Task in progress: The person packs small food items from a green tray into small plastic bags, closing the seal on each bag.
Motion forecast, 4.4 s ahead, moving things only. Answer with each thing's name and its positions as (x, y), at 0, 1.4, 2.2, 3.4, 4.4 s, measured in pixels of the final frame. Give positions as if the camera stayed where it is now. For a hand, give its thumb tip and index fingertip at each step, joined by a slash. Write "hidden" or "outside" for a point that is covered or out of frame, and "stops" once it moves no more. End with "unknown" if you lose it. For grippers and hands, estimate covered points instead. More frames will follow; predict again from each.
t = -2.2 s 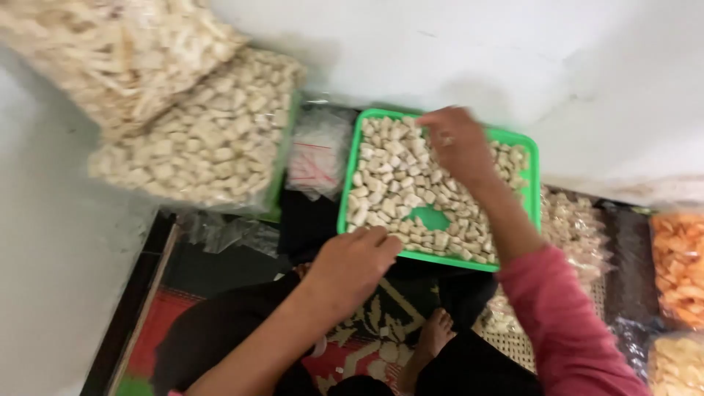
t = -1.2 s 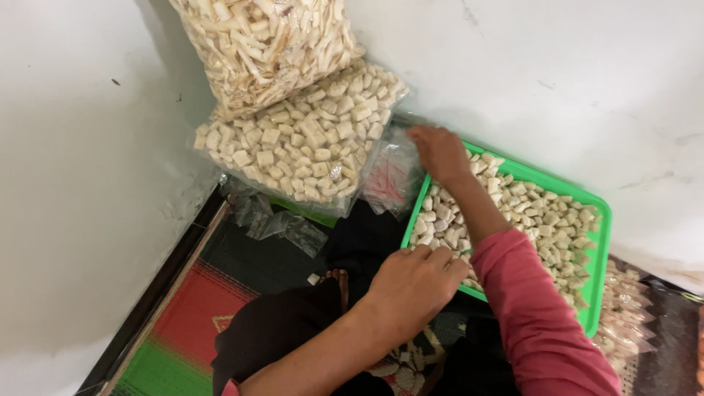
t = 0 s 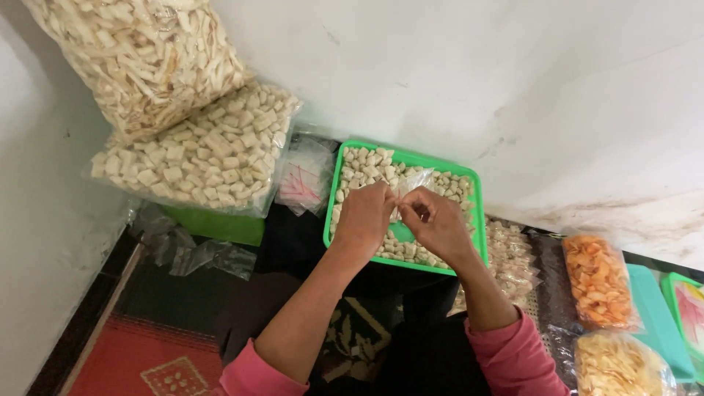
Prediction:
small clear zip bag with red seal: (409, 185) (396, 219) (385, 191) (396, 201) (388, 195)
left hand: (394, 199)/(388, 210) (379, 203)/(391, 207) (371, 190)/(365, 193) (371, 200)/(375, 205) (364, 192)/(373, 191)
right hand: (401, 210)/(403, 215) (404, 208)/(409, 204) (413, 179)/(403, 162) (418, 184)/(417, 177) (407, 229)/(403, 217)

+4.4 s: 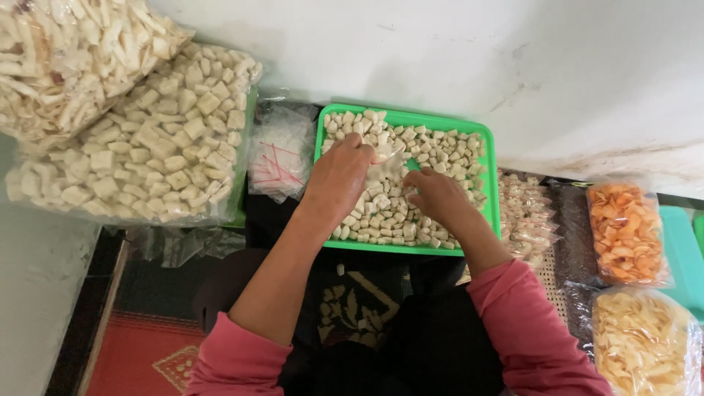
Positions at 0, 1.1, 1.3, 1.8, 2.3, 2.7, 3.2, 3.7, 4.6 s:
small clear zip bag with red seal: (385, 167) (385, 179) (386, 180) (384, 168) (373, 164) (374, 164) (373, 166) (381, 181) (373, 175)
left hand: (356, 166)/(367, 164) (357, 173)/(372, 175) (359, 174)/(372, 179) (351, 169)/(366, 170) (349, 166)/(360, 167) (348, 165)/(359, 167) (347, 169)/(359, 170) (348, 173)/(363, 180) (355, 172)/(360, 173)
right hand: (413, 201)/(407, 187) (397, 166)/(391, 155) (396, 165)/(386, 163) (429, 152)/(411, 149) (384, 210)/(378, 194) (382, 208)/(376, 195) (384, 209)/(374, 197) (399, 165)/(405, 157) (400, 200)/(392, 187)

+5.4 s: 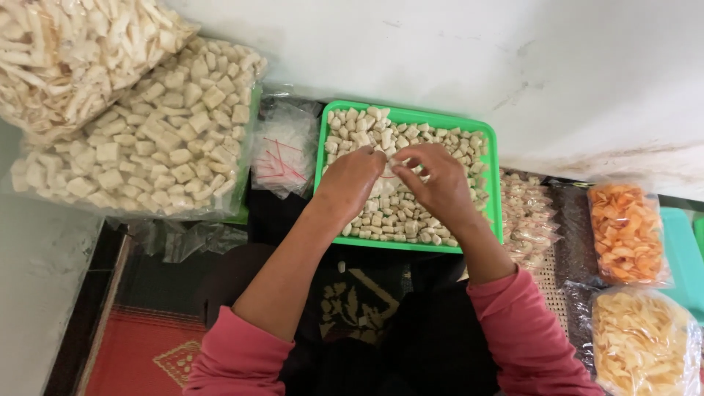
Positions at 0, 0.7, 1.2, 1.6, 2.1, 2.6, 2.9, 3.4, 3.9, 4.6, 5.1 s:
small clear zip bag with red seal: (384, 180) (377, 158) (372, 152) (375, 162) (387, 182) (385, 173) (376, 157) (374, 158) (372, 160) (372, 160) (377, 174)
left hand: (362, 173)/(375, 172) (352, 160)/(360, 160) (348, 152)/(354, 150) (349, 161)/(357, 161) (372, 176)/(379, 175) (366, 167)/(369, 166) (360, 160)/(361, 158) (359, 161)/(359, 160) (356, 164)/(358, 162) (355, 164)/(356, 162) (353, 171)/(366, 167)
right hand: (394, 168)/(397, 157) (425, 156)/(406, 150) (367, 207)/(361, 194) (413, 160)/(406, 150) (406, 172)/(397, 162) (411, 159)/(391, 158) (398, 180)/(388, 170) (383, 195)/(382, 183) (381, 198)/(375, 186) (375, 203)/(377, 188) (408, 156)/(415, 147)

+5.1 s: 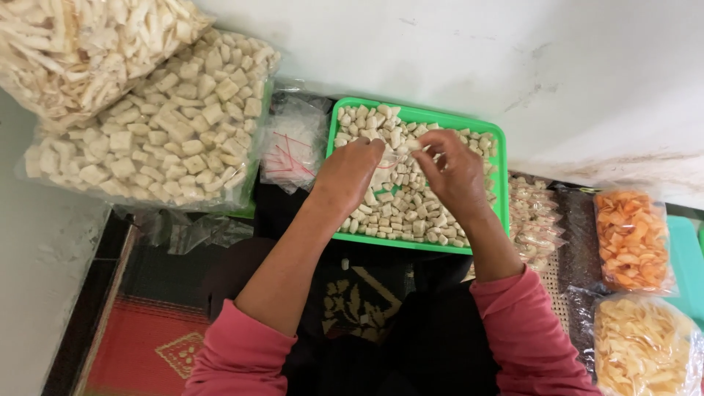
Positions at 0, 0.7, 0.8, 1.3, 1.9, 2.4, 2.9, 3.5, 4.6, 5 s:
small clear zip bag with red seal: (383, 169) (388, 176) (388, 176) (385, 171) (378, 153) (386, 168) (386, 183) (385, 183) (391, 164) (388, 168)
left hand: (359, 166)/(371, 163) (374, 170)/(379, 169) (374, 171)/(379, 168) (366, 164)/(373, 161) (363, 154)/(367, 155) (367, 162)/(374, 162) (376, 173)/(384, 171) (379, 172)/(384, 169) (374, 162)/(377, 163) (377, 166)/(381, 165)
right hand: (414, 152)/(422, 142) (407, 160)/(396, 166) (409, 160)/(397, 160) (432, 150)/(415, 128) (386, 198)/(384, 189) (429, 150)/(434, 139) (394, 168)/(397, 163) (396, 168)/(401, 166) (416, 213)/(410, 204) (411, 220)/(408, 211)

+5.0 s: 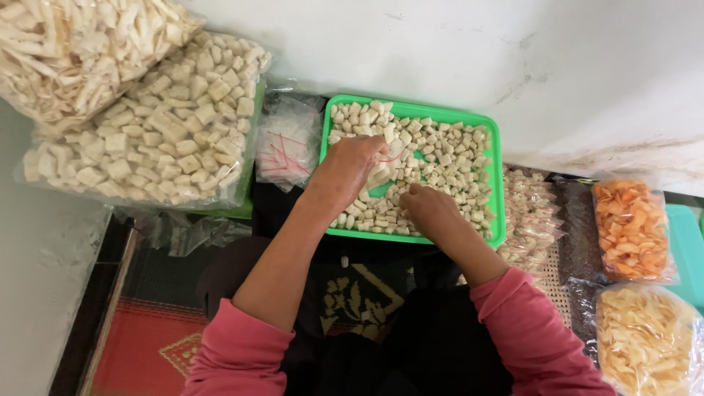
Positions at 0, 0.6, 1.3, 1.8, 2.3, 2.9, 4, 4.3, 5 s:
small clear zip bag with red seal: (385, 164) (394, 172) (394, 179) (388, 163) (385, 168) (383, 178) (379, 160) (381, 158) (388, 172)
left hand: (375, 163)/(378, 161) (371, 164)/(380, 169) (381, 164)/(382, 173) (371, 157)/(375, 160) (370, 159)/(370, 163) (375, 170)/(375, 173) (366, 158)/(367, 159) (367, 158)/(367, 159) (375, 169)/(374, 176)
right hand: (411, 216)/(407, 208) (425, 161)/(426, 156) (419, 163)/(406, 166) (411, 196)/(405, 185) (420, 156)/(422, 145) (391, 169)/(394, 163) (407, 182)/(395, 179) (395, 195)/(389, 188) (405, 167)/(397, 157)

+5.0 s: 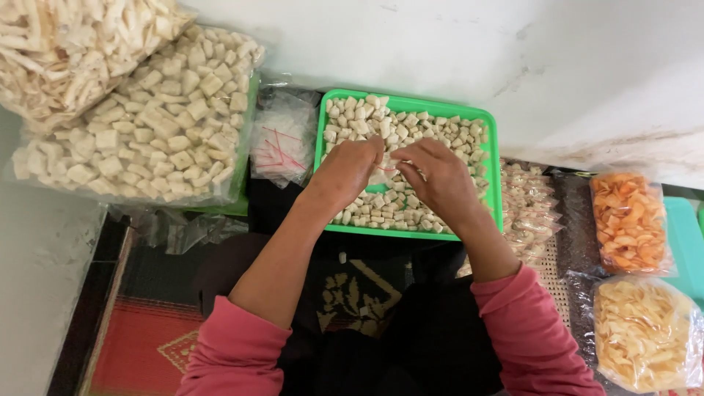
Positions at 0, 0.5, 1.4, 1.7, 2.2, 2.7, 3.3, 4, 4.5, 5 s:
small clear zip bag with red seal: (383, 169) (383, 180) (387, 187) (388, 188) (399, 194) (418, 196) (411, 193) stops
left hand: (370, 167)/(369, 174) (377, 169)/(377, 174) (398, 180)/(401, 157) (397, 174)/(397, 166) (404, 179)/(405, 175) (420, 203)/(417, 185) (412, 206)/(411, 181) (411, 195)/(410, 176) (409, 194)/(409, 173) (408, 206)/(413, 181)
right hand: (399, 165)/(392, 155) (398, 161)/(402, 160) (401, 168)/(400, 167) (408, 170)/(408, 163) (416, 188)/(417, 177) (435, 185)/(435, 180) (425, 194)/(427, 170) (433, 177)/(427, 173) (423, 188)/(423, 178) (418, 187)/(415, 178)

